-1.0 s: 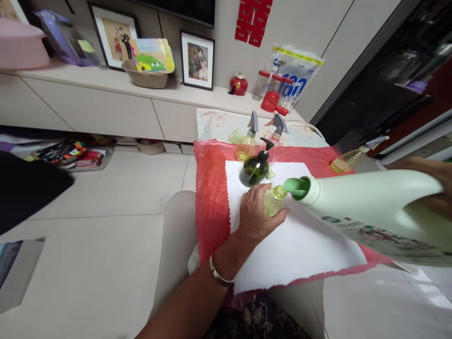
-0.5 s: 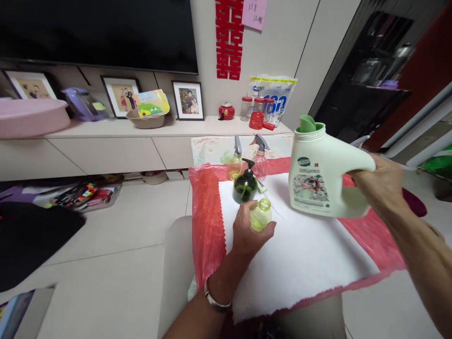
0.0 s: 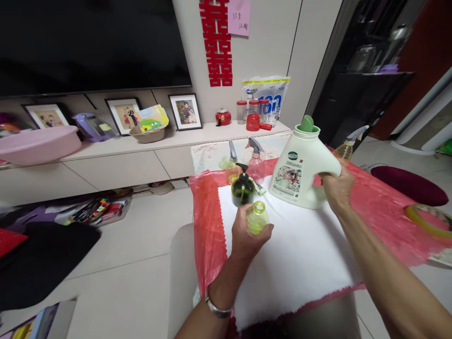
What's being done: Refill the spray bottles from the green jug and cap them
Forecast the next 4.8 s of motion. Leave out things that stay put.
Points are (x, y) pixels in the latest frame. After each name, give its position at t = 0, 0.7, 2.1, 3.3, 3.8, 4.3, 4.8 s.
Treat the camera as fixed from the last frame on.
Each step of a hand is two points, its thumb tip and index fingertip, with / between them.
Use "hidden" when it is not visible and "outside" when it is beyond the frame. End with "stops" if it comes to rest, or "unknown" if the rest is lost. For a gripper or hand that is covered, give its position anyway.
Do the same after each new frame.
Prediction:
clear yellow spray bottle: (257, 218) hidden (257, 224) (257, 224) (257, 226) (261, 230) (264, 232)
gray and pale green trigger spray head: (259, 188) (259, 188) (355, 169) (272, 196) (267, 201) (266, 203) (265, 206)
right hand: (321, 170)/(322, 168) (270, 195)/(269, 190) (326, 176)/(324, 156) (262, 211)/(257, 201) (261, 214)/(254, 203) (260, 218)/(254, 206) (264, 216)/(255, 202)

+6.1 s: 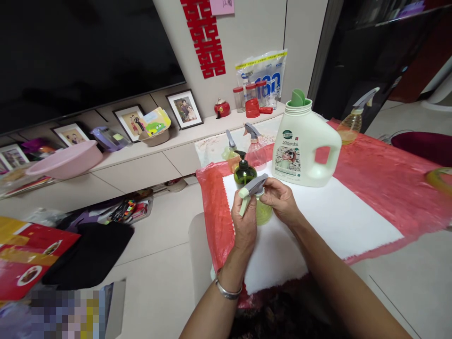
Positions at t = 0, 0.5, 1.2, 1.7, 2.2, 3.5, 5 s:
clear yellow spray bottle: (262, 210) (261, 210) (261, 210) (261, 210) (261, 210) (261, 210) (270, 192)
gray and pale green trigger spray head: (254, 186) (253, 187) (252, 187) (252, 186) (252, 186) (253, 183) (291, 152)
left hand: (253, 193)/(252, 188) (252, 193)/(251, 189) (248, 192)/(251, 185) (253, 193)/(251, 185) (254, 194)/(251, 185) (248, 195)/(248, 190) (257, 202)/(267, 192)
right hand: (260, 197)/(257, 186) (257, 200)/(255, 187) (259, 200)/(254, 190) (262, 194)/(254, 192) (260, 196)/(254, 190) (256, 202)/(251, 190) (269, 197)/(273, 170)

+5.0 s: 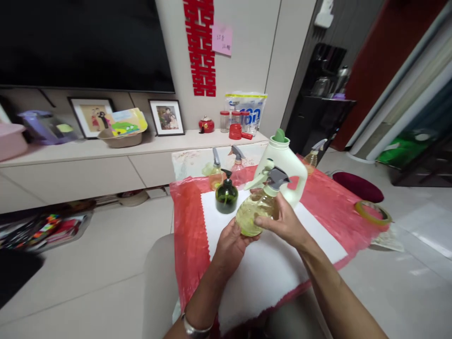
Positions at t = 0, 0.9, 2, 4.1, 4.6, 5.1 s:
clear yellow spray bottle: (254, 213) (266, 218) (276, 237) (321, 173) stops
gray and pale green trigger spray head: (274, 178) (287, 174) (309, 188) (337, 153) stops
left hand: (242, 223)/(249, 213) (244, 223)/(258, 227) (258, 234)/(272, 251) (269, 251)/(271, 244) (274, 254)/(272, 243) (276, 258)/(273, 243)
right hand: (256, 218)/(258, 192) (266, 233)/(262, 196) (281, 266)/(263, 209) (319, 173)/(322, 174) (315, 189)/(318, 187) (299, 211)/(302, 203)

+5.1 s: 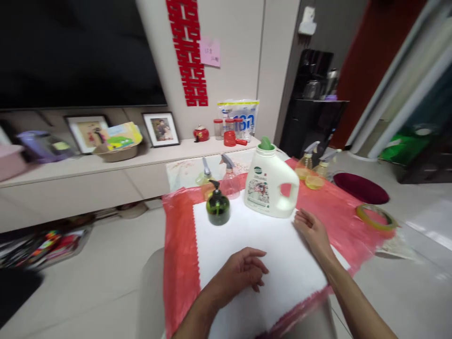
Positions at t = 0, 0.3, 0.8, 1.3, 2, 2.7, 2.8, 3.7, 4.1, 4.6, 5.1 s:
round dark green bottle: (218, 209) (218, 209) (219, 207) (227, 212) (233, 217) (233, 218) (233, 217) (235, 217) (231, 215) stops
black pump head with tube: (215, 186) (215, 186) (217, 186) (225, 191) (232, 197) (229, 198) (229, 198) (252, 187) (268, 178) (247, 211) (241, 224)
left hand: (268, 276)/(267, 258) (259, 287)/(262, 266) (224, 219)/(198, 195) (235, 222)/(214, 199) (241, 231)/(220, 206) (241, 228)/(221, 206) (242, 228)/(221, 206) (241, 230)/(222, 206) (239, 228)/(217, 206) stops
right hand: (296, 220)/(300, 210) (296, 222)/(301, 210) (296, 222)/(302, 209) (296, 222)/(302, 210) (243, 216)/(249, 199) (224, 205)/(236, 184) (226, 206)/(237, 183) unknown

